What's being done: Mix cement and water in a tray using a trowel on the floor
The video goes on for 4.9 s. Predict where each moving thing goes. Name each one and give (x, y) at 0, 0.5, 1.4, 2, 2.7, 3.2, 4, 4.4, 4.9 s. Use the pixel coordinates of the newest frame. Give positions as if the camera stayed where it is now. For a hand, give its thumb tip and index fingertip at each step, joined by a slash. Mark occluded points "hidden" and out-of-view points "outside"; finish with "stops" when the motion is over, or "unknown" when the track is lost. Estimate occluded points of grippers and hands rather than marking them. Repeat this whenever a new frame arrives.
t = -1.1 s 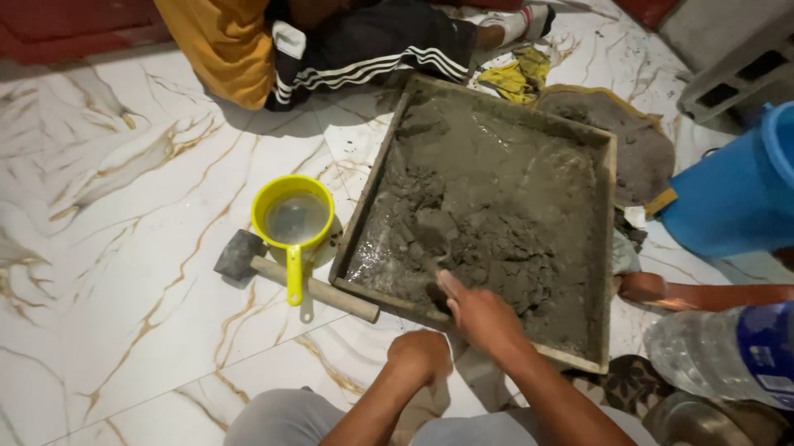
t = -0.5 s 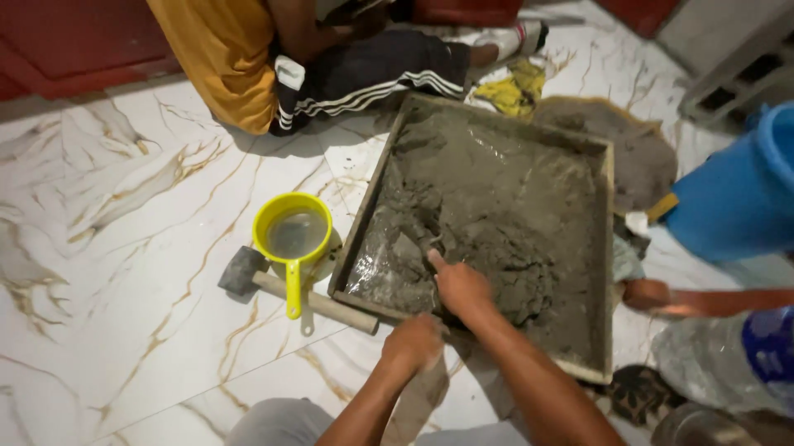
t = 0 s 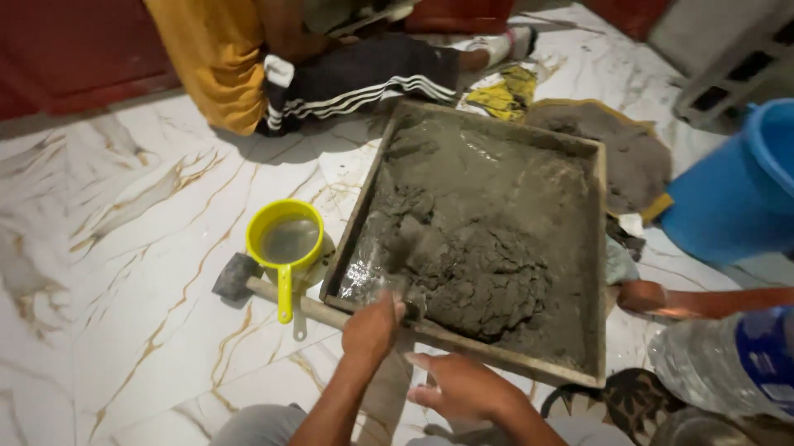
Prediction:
small trowel with wooden handle: (398, 275) (421, 281) (418, 253) (416, 232) (411, 230) (424, 230) (410, 208) (429, 246) (452, 233)
left hand: (402, 307)/(390, 305) (400, 305)/(393, 307) (419, 285)/(407, 283) (427, 258)/(419, 260) (395, 259)/(382, 256) (417, 254)/(412, 254) (406, 231)/(403, 231) (429, 244)/(416, 269) (438, 259)/(450, 255)
right hand: (419, 395)/(414, 355) (417, 384)/(413, 350) (414, 380)/(421, 362) (415, 379)/(410, 348) (410, 380)/(402, 344) (403, 378)/(402, 351) (397, 374)/(396, 347) (419, 288)/(431, 269) (439, 258)/(445, 243)

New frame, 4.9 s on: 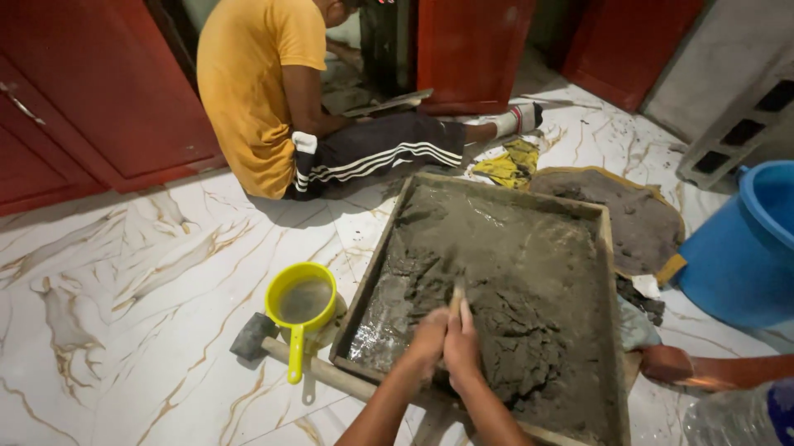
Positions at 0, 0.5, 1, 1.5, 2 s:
small trowel with wooden handle: (458, 294) (435, 304) stops

